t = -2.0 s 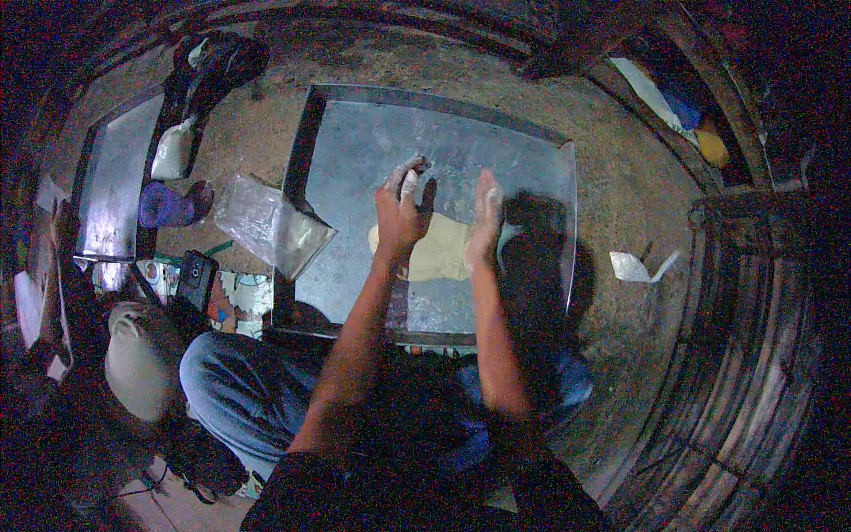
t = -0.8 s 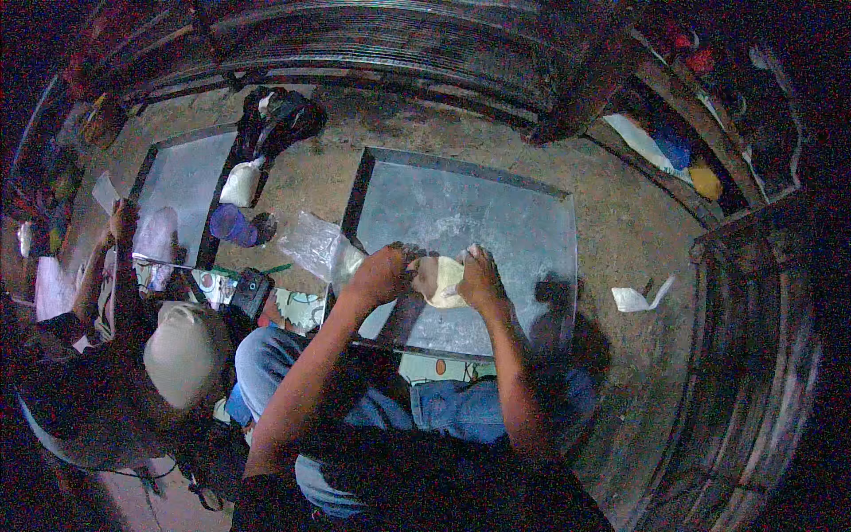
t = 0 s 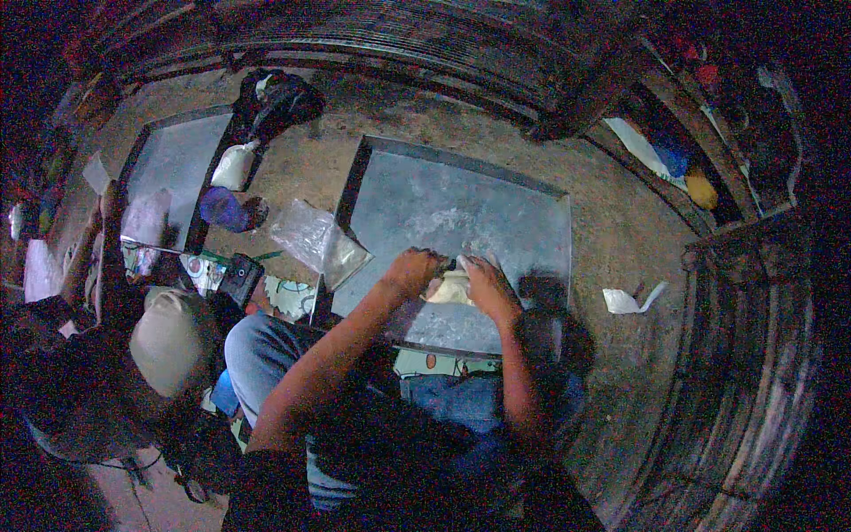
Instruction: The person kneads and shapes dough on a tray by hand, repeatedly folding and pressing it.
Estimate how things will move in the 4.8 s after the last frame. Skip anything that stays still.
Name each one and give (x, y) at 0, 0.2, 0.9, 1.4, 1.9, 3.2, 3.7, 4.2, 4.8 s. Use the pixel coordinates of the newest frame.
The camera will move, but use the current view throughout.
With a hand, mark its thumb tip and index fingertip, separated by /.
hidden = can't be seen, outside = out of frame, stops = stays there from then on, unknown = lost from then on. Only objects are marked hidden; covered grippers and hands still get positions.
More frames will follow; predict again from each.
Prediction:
pale dough: (449, 287) (453, 294) (454, 251) (427, 261) (425, 264) (471, 267) (465, 270) (454, 258) (465, 267)
left hand: (432, 277)/(439, 270) (430, 279)/(436, 274) (417, 252)/(413, 241) (395, 256)/(392, 242) (403, 257)/(396, 241) (446, 263)/(422, 275) (453, 240)/(453, 242) (461, 253)/(459, 254) (444, 231)/(442, 243)
right hand: (473, 285)/(463, 260) (476, 283)/(465, 268) (464, 258)/(470, 241) (452, 277)/(462, 253) (443, 278)/(455, 256) (478, 269)/(495, 251) (470, 268)/(474, 249) (476, 251)/(481, 256) (492, 245)/(497, 258)

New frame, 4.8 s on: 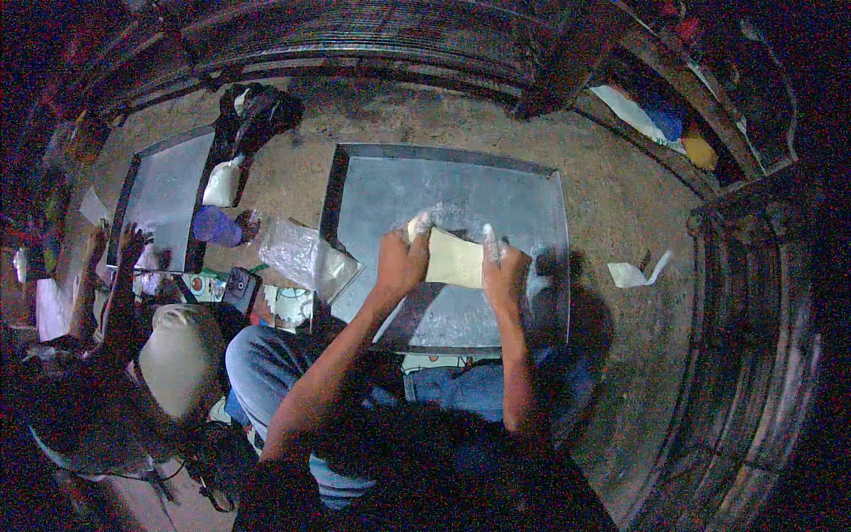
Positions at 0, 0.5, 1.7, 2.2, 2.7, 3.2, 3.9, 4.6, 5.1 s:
pale dough: (453, 258) (440, 255) (447, 247) (443, 250) (443, 251) (443, 255) (408, 279) (421, 306) (470, 334)
left hand: (426, 224)/(427, 236) (435, 249)/(439, 244) (436, 257)/(445, 231) (430, 252)/(438, 232) (429, 241)/(427, 236) (446, 243)/(439, 228) (397, 199)/(399, 218) (381, 191)/(392, 211) (365, 172)/(375, 189)
right hand: (479, 232)/(487, 245) (451, 289)/(443, 265) (455, 257)/(454, 231) (453, 271)/(451, 232) (444, 275)/(454, 231) (420, 280)/(434, 245) (393, 316)/(404, 310) (432, 362)/(441, 346) (493, 346)/(497, 337)

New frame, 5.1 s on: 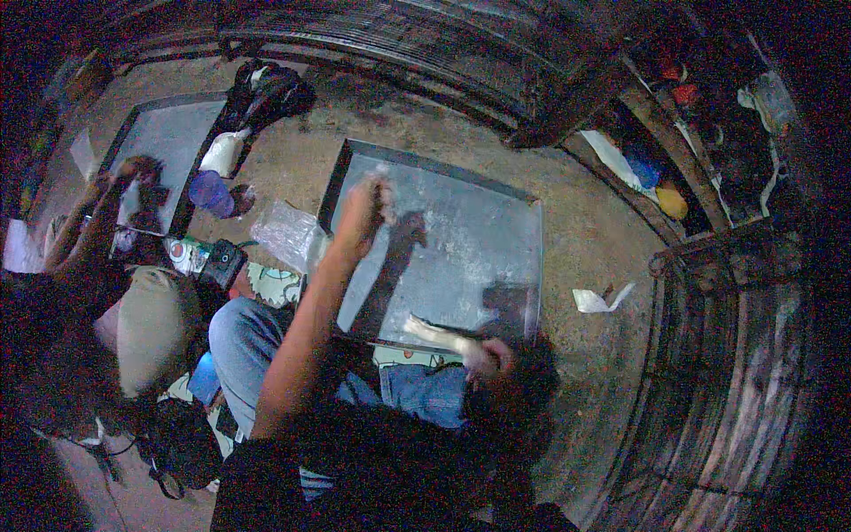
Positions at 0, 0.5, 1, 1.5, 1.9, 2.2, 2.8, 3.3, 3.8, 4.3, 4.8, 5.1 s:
pale dough: (447, 340) (450, 270) (439, 277) (443, 285) (437, 292) (430, 290) (429, 280) (431, 267) (454, 266) (467, 264) (441, 246) (399, 249)
left hand: (382, 171)/(388, 189) (430, 214)/(458, 246) (421, 204)/(463, 230) (458, 261)/(466, 274) (420, 305)/(425, 288) (421, 303)/(417, 288) (430, 294)/(435, 271) (415, 267)/(423, 246) (430, 282)/(445, 256) (419, 235)/(418, 234) (449, 243)/(441, 229) (401, 207)/(405, 232)
right hand: (468, 354)/(471, 346) (451, 310)/(453, 290) (447, 292)/(446, 262) (450, 289)/(461, 258) (447, 318)/(445, 275) (433, 304)/(438, 287) (436, 288)/(444, 272) (422, 285)/(429, 261) (465, 253)/(444, 242) (454, 261)/(462, 245) (463, 249)/(450, 237) (461, 249)/(445, 254)

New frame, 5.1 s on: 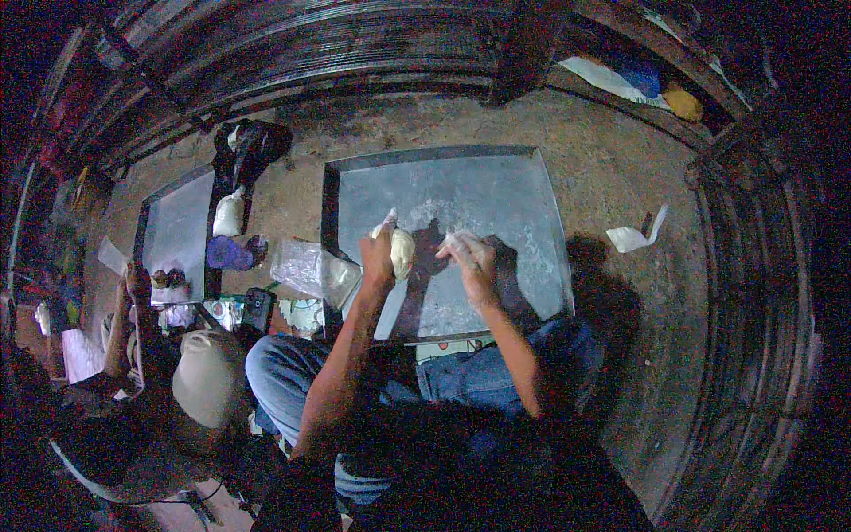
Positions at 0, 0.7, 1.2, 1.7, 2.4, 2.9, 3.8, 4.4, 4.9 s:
pale dough: (399, 251) (451, 257) (460, 248) (419, 258) (460, 248) (434, 260) (449, 267) (442, 266) (442, 262)
left hand: (387, 213)/(401, 234) (452, 257)/(455, 258) (453, 244)/(459, 249) (399, 222)/(396, 233) (457, 247)/(459, 240) (416, 231)/(418, 238) (423, 265)/(424, 249) (438, 286)/(438, 263) (440, 287)/(443, 255)
right hand: (450, 238)/(440, 245) (462, 244)/(467, 247) (475, 229)/(474, 236) (434, 257)/(447, 256) (482, 236)/(482, 232) (440, 246)/(445, 242) (479, 272)/(476, 251) (460, 276)/(452, 253) (462, 257)/(454, 243)

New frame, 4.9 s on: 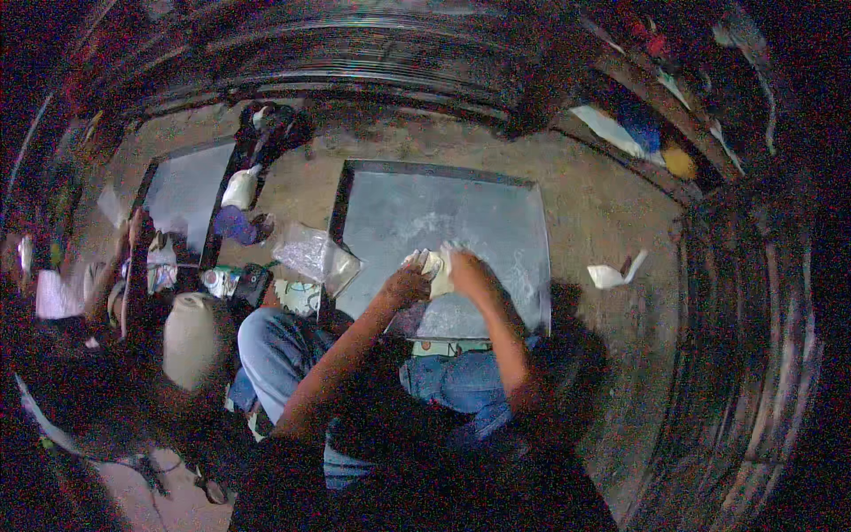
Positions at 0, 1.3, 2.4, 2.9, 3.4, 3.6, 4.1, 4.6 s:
left hand: (430, 296)/(436, 267) (423, 291)/(423, 264) (428, 297)/(432, 272) (446, 303)/(446, 283) (447, 319)/(440, 295) (436, 328)/(431, 290) (441, 327)/(439, 305) (424, 336)/(431, 316)
right hand: (455, 270)/(448, 257) (439, 303)/(442, 293) (440, 303)/(437, 286) (456, 290)/(458, 285) (461, 285)/(463, 282) (449, 296)/(449, 294) (453, 285)/(450, 278) (440, 308)/(432, 286)

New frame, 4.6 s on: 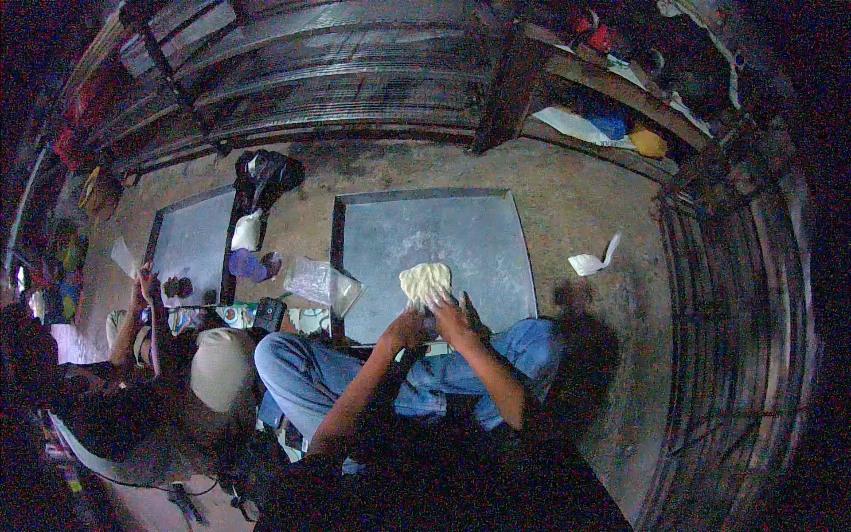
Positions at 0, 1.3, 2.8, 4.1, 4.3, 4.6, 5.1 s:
purple plastic cup: (247, 265) (247, 265) (247, 265) (252, 245) (264, 235) (330, 242) (400, 265)
left hand: (430, 344)/(434, 325) (362, 317)/(362, 308) (376, 318)/(375, 313) (264, 253)/(237, 247) (277, 241)/(249, 230) (338, 256)/(307, 230) (395, 288)/(382, 250)
right hand: (440, 316)/(430, 298) (440, 297)/(437, 273) (446, 298)/(430, 288) (471, 269)/(467, 271) (470, 270)/(466, 272) (470, 272)/(465, 274) (467, 279)/(468, 276)

